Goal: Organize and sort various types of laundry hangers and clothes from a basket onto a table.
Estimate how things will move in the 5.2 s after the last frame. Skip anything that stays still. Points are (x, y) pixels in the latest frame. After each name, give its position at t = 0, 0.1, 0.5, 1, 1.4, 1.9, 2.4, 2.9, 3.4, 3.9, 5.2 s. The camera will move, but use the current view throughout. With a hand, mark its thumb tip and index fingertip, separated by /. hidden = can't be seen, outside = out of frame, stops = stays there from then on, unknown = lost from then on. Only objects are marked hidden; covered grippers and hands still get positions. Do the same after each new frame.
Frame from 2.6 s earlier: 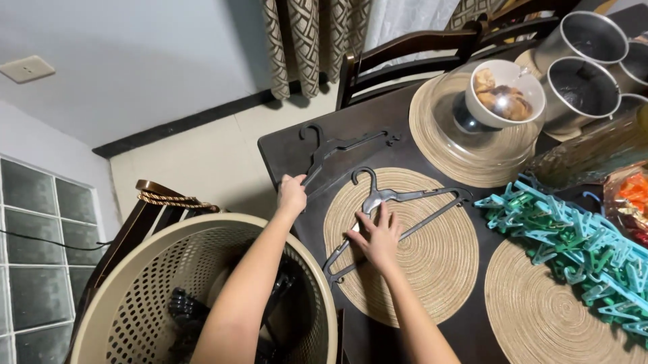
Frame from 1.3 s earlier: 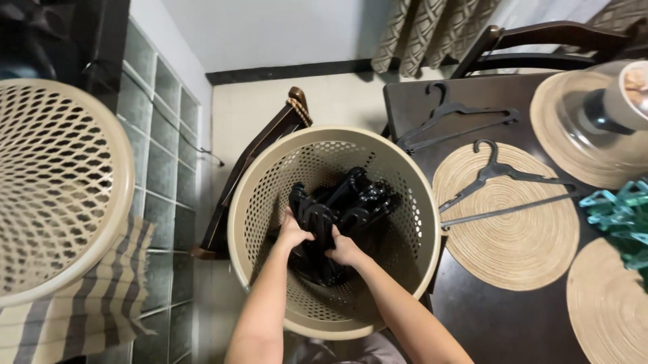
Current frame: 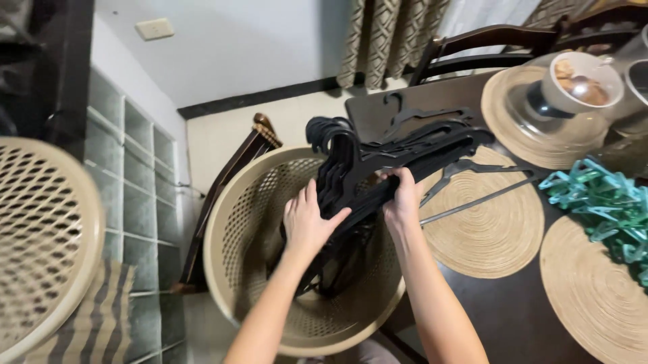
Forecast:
bunch of black hangers: (370, 177) (385, 171) (441, 99) (418, 121) (418, 113) stops
black plastic hanger: hidden hidden hidden hidden hidden hidden (333, 225) (419, 168) (443, 121) (433, 115) (433, 115)
left hand: (344, 207)/(308, 174) (359, 202)/(324, 169) (406, 121)/(392, 100) (387, 138)/(381, 125) (386, 125)/(376, 107) (299, 212)/(303, 208) (309, 266)/(280, 231) (354, 177)/(351, 175) (410, 124)/(408, 117) (367, 135)/(368, 128) (307, 219)/(300, 206)
right hand: (395, 168)/(398, 167) (410, 162)/(412, 162) (464, 101)/(465, 103) (423, 131)/(425, 128) (413, 147)/(428, 140) (345, 205)/(341, 202) (349, 222)/(330, 209) (504, 140)/(515, 130) (450, 145)/(467, 133) (423, 150)/(428, 136) (319, 228)/(320, 205)

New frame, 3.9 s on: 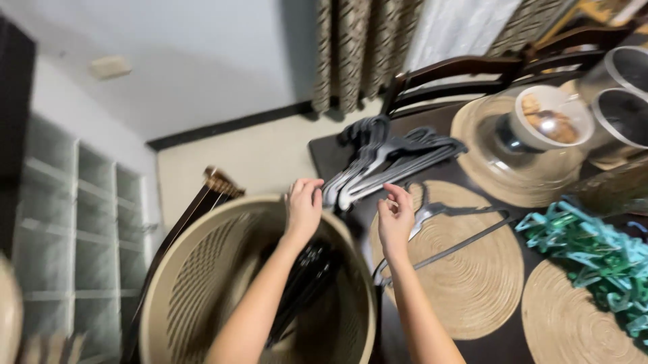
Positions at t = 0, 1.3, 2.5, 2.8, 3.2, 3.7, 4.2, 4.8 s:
black plastic hanger: (435, 231) (435, 231) (440, 254) (455, 286) (463, 303) (465, 302) (472, 295) (472, 295)
small bunch of black hangers: (299, 278) (269, 268) (297, 254) (424, 243) (436, 220) (422, 220) (429, 210) (429, 210)
large bunch of black hangers: (309, 288) (309, 288) (309, 288) (309, 288) (309, 288) (309, 288) (309, 288) (291, 272)
left hand: (319, 191)/(320, 183) (273, 266)/(267, 251) (309, 271)/(307, 259) (456, 269)/(453, 265) (480, 228)/(475, 228) (453, 229)/(451, 222) (293, 245)/(295, 240) (283, 290)/(272, 258)
right hand: (381, 202)/(385, 187) (278, 288)/(279, 260) (404, 296)/(414, 281) (427, 340)/(447, 329) (430, 346)/(455, 335) (432, 335)/(453, 317) (343, 318)/(339, 309) (300, 285)/(304, 279)

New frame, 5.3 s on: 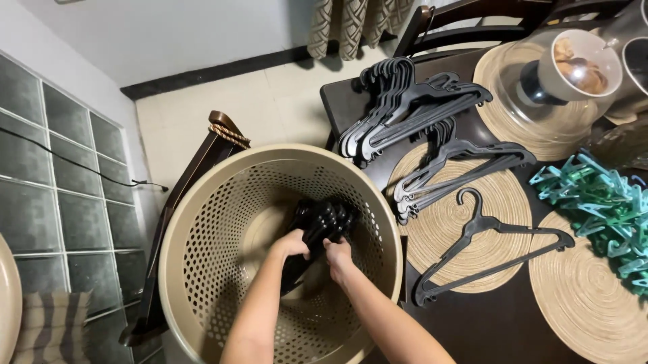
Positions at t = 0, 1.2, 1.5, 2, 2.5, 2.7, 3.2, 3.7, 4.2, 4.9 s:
large bunch of black hangers: (316, 235) (462, 231) (490, 252) (465, 232) (508, 236) (515, 251) stops
thin black plastic hanger: hidden hidden (298, 227) (298, 227) (298, 227) (298, 227) (298, 227) (281, 246) (269, 244) (283, 198)
left hand: (308, 255)/(310, 243) (506, 277)/(503, 268) (589, 292)/(577, 279) (545, 249)/(536, 244) (563, 243)/(563, 226) (460, 216)/(460, 209) (263, 231)/(261, 224) (269, 251)/(264, 241) (265, 246)/(257, 237) (294, 263)/(251, 224)
right hand: (324, 238)/(327, 234) (524, 259)/(507, 234) (566, 254)/(567, 264) (554, 235)/(535, 225) (564, 247)/(578, 234) (485, 231)/(484, 221) (309, 221)/(317, 206) (291, 237)/(289, 230) (284, 236)/(283, 231) (302, 215)/(298, 202)

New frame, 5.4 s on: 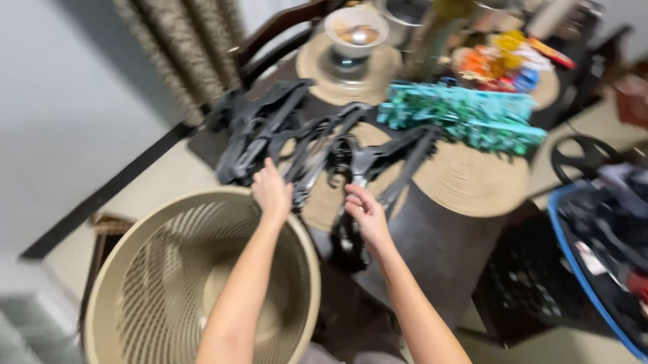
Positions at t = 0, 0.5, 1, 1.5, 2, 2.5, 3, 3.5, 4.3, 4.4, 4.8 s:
thin black plastic hanger: (289, 157) (306, 141) stops
black sock with white logo: hidden hidden outside outside (522, 215) (460, 202) (440, 227) stops
black sock with white logo: hidden hidden outside outside (515, 232) (456, 233) (453, 243) stops
light blue clip hanger: (466, 123) (466, 123) (466, 123) (466, 123) (466, 123) (466, 123) (466, 123) (464, 126) (483, 119) (480, 134) (456, 187)
light blue clip hanger: (461, 99) (461, 99) (461, 99) (461, 99) (461, 99) (461, 99) (461, 99) (461, 99) (513, 92) (522, 99) (464, 164)
left hand: (290, 188)/(266, 162) (433, 189)/(431, 168) outside outside (551, 162)/(558, 152) (471, 191)/(482, 184) (440, 201)/(442, 189) (470, 125)/(474, 117) (480, 115)/(473, 95) (479, 138)/(467, 112) (452, 202)/(446, 188)
right hand: (347, 207)/(347, 189) (492, 215)/(489, 204) outside outside (523, 214)/(540, 194) (472, 236)/(472, 220) (493, 197)/(492, 184) (501, 114)/(498, 102) (555, 106)/(550, 100) (555, 118)/(552, 113) (541, 171)/(545, 152)

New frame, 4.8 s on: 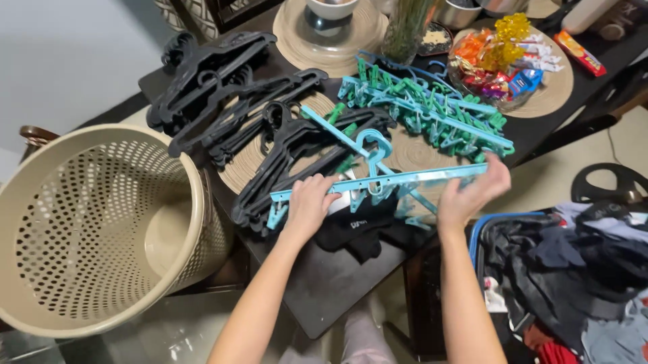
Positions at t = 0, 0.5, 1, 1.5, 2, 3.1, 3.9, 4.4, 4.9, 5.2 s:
black sock with white logo: (359, 222) (359, 222) (359, 222) (359, 222) (376, 220) (395, 200) (379, 240) stops
black sock with white logo: (380, 241) (380, 241) (380, 241) (380, 241) (376, 240) (375, 216) (332, 268) (312, 278) (300, 277) (300, 273)
light blue clip hanger: (377, 182) (376, 166) (374, 132) (352, 172) (345, 230) (340, 213) (348, 218) (321, 178) (317, 155) (307, 160)
light blue clip hanger: (370, 157) (361, 149) (438, 78) (429, 125) stops
left hand: (340, 196)/(338, 179) (343, 178)/(345, 161) (344, 151)/(344, 134) (326, 203)/(316, 191) (300, 264)/(306, 250) (302, 263)/(287, 255) (306, 259)/(302, 250) (280, 220)/(276, 212) (277, 218)/(269, 205) (270, 215)/(269, 207)
right hand: (459, 181)/(464, 159) (422, 188)/(427, 184) (477, 134)/(480, 127) (440, 158)/(442, 157) (399, 223)/(423, 205) (390, 199)/(379, 184) (342, 256)/(333, 247) (305, 247)/(301, 241) (296, 236)/(293, 231) (320, 232)/(311, 223)

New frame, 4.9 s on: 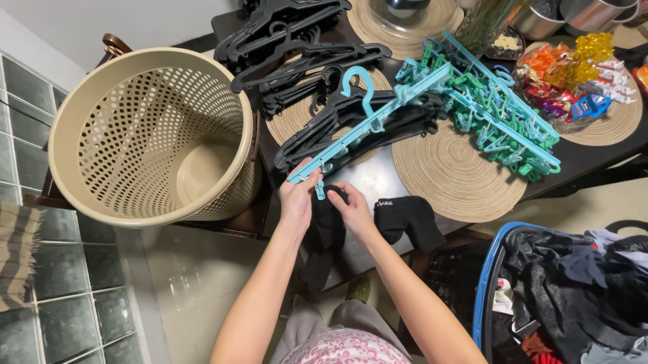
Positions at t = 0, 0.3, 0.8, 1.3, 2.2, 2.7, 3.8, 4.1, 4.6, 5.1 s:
black sock with white logo: (408, 217) (408, 217) (400, 222) (380, 204) (349, 209) (366, 222) (361, 220) (359, 219) (347, 202) (347, 202)
light blue clip hanger: (370, 122) (356, 126) (353, 128) (353, 128) (353, 128) (355, 132) (363, 128) (365, 130) (348, 127) (348, 127)
left hand: (316, 171)/(310, 159) (307, 168)/(307, 162) (340, 194)/(325, 178) (364, 189)/(362, 179) (363, 172)/(358, 168) (335, 178)/(308, 166) (315, 163)/(299, 157) (322, 165)/(306, 158) (463, 197)/(465, 183) (583, 282)/(606, 270)
right hand: (330, 194)/(327, 189) (348, 199)/(342, 188) (399, 205)/(406, 204) (388, 195)/(383, 203) (359, 194)/(344, 185) (354, 187)/(358, 182) (333, 177)/(333, 174) (335, 169)/(328, 171) (499, 211)/(499, 204) (634, 313)/outside

